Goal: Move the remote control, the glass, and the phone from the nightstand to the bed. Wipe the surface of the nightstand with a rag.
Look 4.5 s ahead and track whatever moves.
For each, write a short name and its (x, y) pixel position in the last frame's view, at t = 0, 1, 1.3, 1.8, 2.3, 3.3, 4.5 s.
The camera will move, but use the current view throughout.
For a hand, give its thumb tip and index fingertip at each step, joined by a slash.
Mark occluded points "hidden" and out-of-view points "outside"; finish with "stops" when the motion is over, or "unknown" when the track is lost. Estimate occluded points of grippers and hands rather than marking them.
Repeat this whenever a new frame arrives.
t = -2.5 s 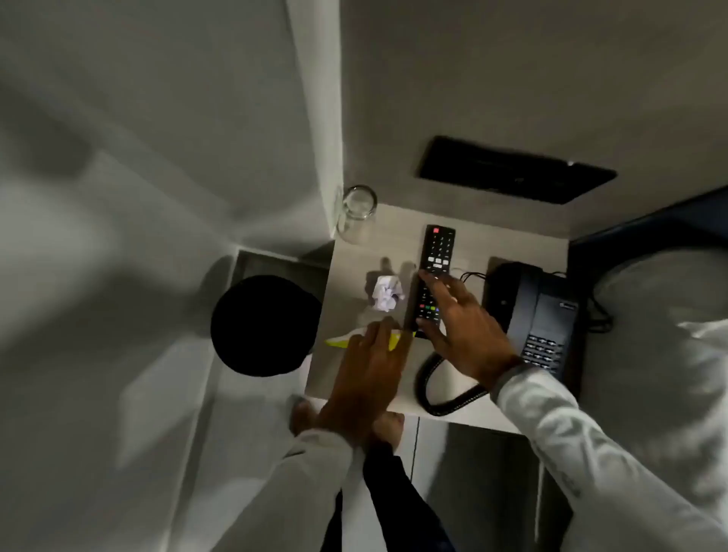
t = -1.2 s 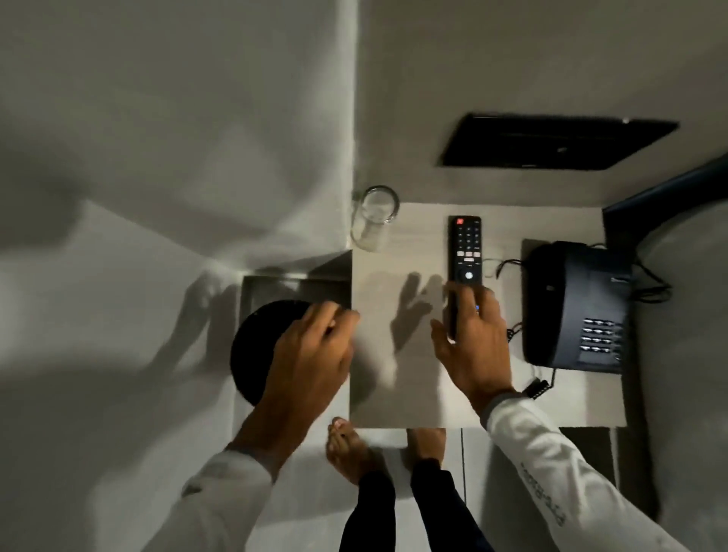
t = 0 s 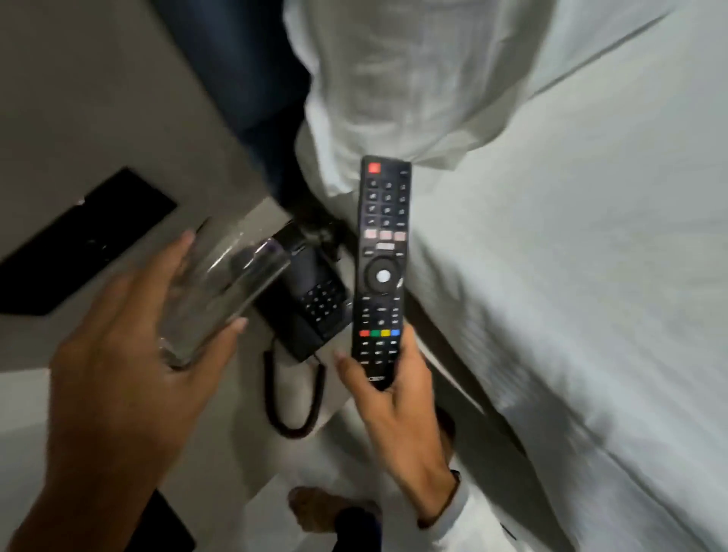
black remote control: (382, 273) outside outside outside outside outside hidden
clear drinking glass: (218, 294) (692, 248) (692, 248) (692, 248) (692, 248) (692, 248) hidden
black corded telephone: (301, 294) (301, 294) (301, 294) (290, 296) (336, 318) (648, 84) hidden
left hand: (246, 321)/(188, 232) (633, 270)/(573, 199) (320, 322)/(267, 281) (273, 306)/(269, 302) (287, 334)/(287, 278) (388, 216)/(359, 181) unknown
right hand: (339, 352)/(362, 333) (712, 337)/outside (432, 309)/(484, 253) (309, 278)/(316, 272) (385, 338)/(413, 298) (473, 198)/(534, 107) unknown

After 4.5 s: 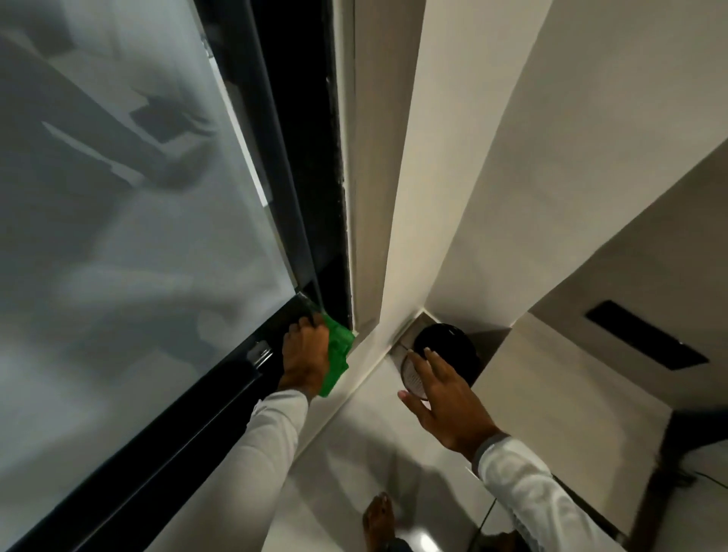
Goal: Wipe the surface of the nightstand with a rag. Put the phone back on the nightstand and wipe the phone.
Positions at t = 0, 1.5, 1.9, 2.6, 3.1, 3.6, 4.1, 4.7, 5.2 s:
green rag: (334, 353) (642, 469) (584, 446) (586, 417) (619, 402) (507, 363) (516, 370) stops
left hand: (319, 340)/(314, 322) (536, 390)/(528, 383) (474, 354)/(465, 352) (488, 354)/(490, 340) (491, 341)/(486, 327) (475, 334)/(478, 322) (540, 354)/(542, 344) outside outside
right hand: (401, 389)/(412, 346) (623, 483)/(647, 481) (563, 428)/(592, 450) (575, 418)/(595, 414) (603, 390)/(629, 394) (497, 375)/(493, 356) (574, 383)/(596, 376) outside outside

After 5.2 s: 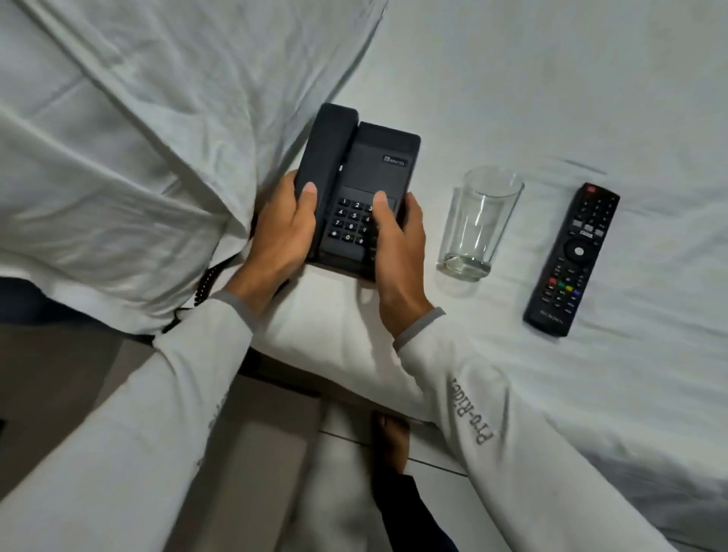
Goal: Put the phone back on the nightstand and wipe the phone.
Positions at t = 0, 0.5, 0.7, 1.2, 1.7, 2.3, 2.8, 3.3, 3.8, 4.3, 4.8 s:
black corded telephone: (355, 193) (237, 410) (153, 490) (190, 407) (172, 421) (179, 417) stops
green rag: outside outside outside outside outside outside outside (70, 481) (87, 443) (179, 449) (143, 430)
left hand: (307, 185)/(311, 172) (205, 453)/(191, 418) (139, 548)/(123, 519) (188, 448)/(169, 443) (139, 535)/(133, 522) outside outside (120, 537)/(79, 529) (162, 466)/(124, 449) (164, 461)/(120, 447) (157, 461)/(112, 440)
right hand: (375, 197)/(388, 188) (268, 397)/(282, 363) (163, 467)/(181, 424) (192, 389)/(188, 371) (161, 449)/(154, 412) outside outside (137, 465)/(89, 437) (99, 450)/(84, 414) (204, 465)/(174, 437) (182, 410)/(169, 369)

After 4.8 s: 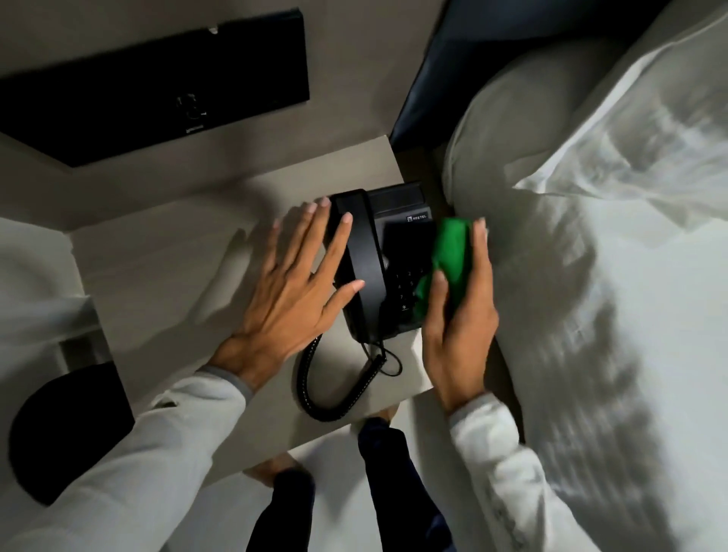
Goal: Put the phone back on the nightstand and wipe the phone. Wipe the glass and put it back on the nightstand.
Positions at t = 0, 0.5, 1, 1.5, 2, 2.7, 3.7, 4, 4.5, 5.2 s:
clear drinking glass: hidden hidden hidden hidden hidden hidden outside outside outside (177, 377)
green rag: (446, 264) (417, 218) (431, 305) (431, 351) (454, 324) (139, 408) (286, 424) (286, 424) (286, 424) (123, 380)
left hand: (356, 278)/(339, 216) (361, 286)/(341, 216) (365, 286)/(344, 215) (363, 286)/(343, 217) (353, 284)/(344, 212) (177, 396)/(165, 378) outside outside (541, 336)/(542, 263) (203, 349)/(173, 316)
right hand: (442, 271)/(476, 227) (384, 208)/(385, 173) (406, 302)/(415, 266) (404, 347)/(426, 313) (470, 315)/(489, 301) (153, 355)/(173, 360) outside outside (640, 384)/outside (203, 402)/(234, 297)

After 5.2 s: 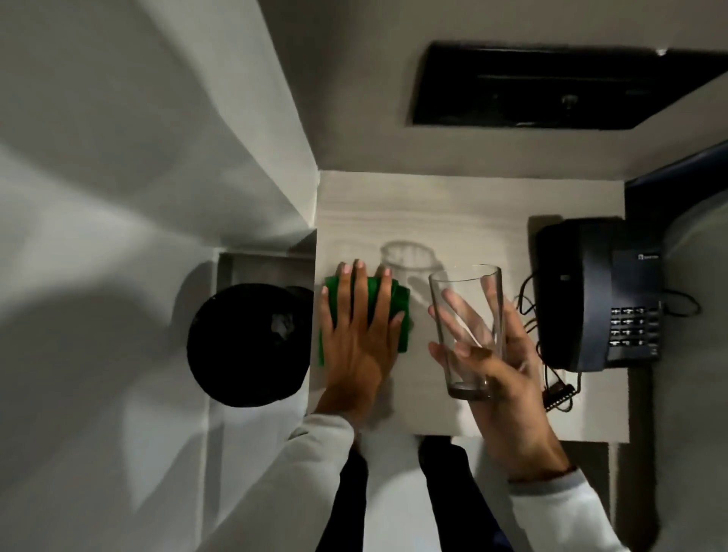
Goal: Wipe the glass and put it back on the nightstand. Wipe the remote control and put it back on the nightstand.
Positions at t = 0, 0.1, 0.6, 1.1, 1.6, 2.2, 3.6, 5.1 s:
clear drinking glass: (469, 331) (468, 327) (450, 351) (431, 279) (418, 268) (403, 254) (340, 180) (340, 180)
green rag: (364, 312) (365, 309) (393, 283) (442, 342) (416, 292) (334, 310) (474, 326) hidden
left hand: (396, 311)/(380, 272) (401, 312)/(381, 275) (376, 262)/(376, 229) (445, 367)/(460, 327) (437, 312)/(446, 277) (356, 348)/(358, 305) (469, 345)/(474, 294) outside
right hand: (452, 360)/(481, 278) (456, 346)/(473, 278) (475, 326)/(459, 299) (454, 291)/(432, 275) (429, 338)/(415, 327) (391, 273)/(416, 237) (583, 351)/(650, 323) outside

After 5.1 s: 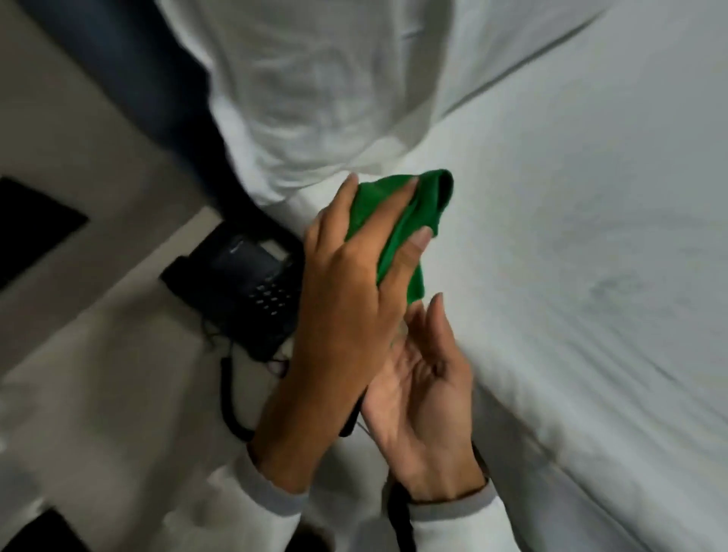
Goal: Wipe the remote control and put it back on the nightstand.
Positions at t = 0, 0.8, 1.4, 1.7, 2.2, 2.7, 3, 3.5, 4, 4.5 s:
black remote control: (351, 419) (58, 396) outside outside (94, 403) (163, 350) stops
green rag: (400, 225) outside outside (26, 449) (44, 517) outside outside hidden hidden hidden
left hand: (416, 229)/(410, 186) outside/(19, 521) (9, 446)/(31, 398) (33, 470)/(62, 415) (40, 551)/(79, 496) outside/(41, 483) outside unknown
right hand: (412, 295)/(368, 266) (1, 426)/(68, 386) (58, 400)/outside (63, 444)/(29, 461) (75, 354)/(60, 383) (150, 321)/(150, 318) outside unknown

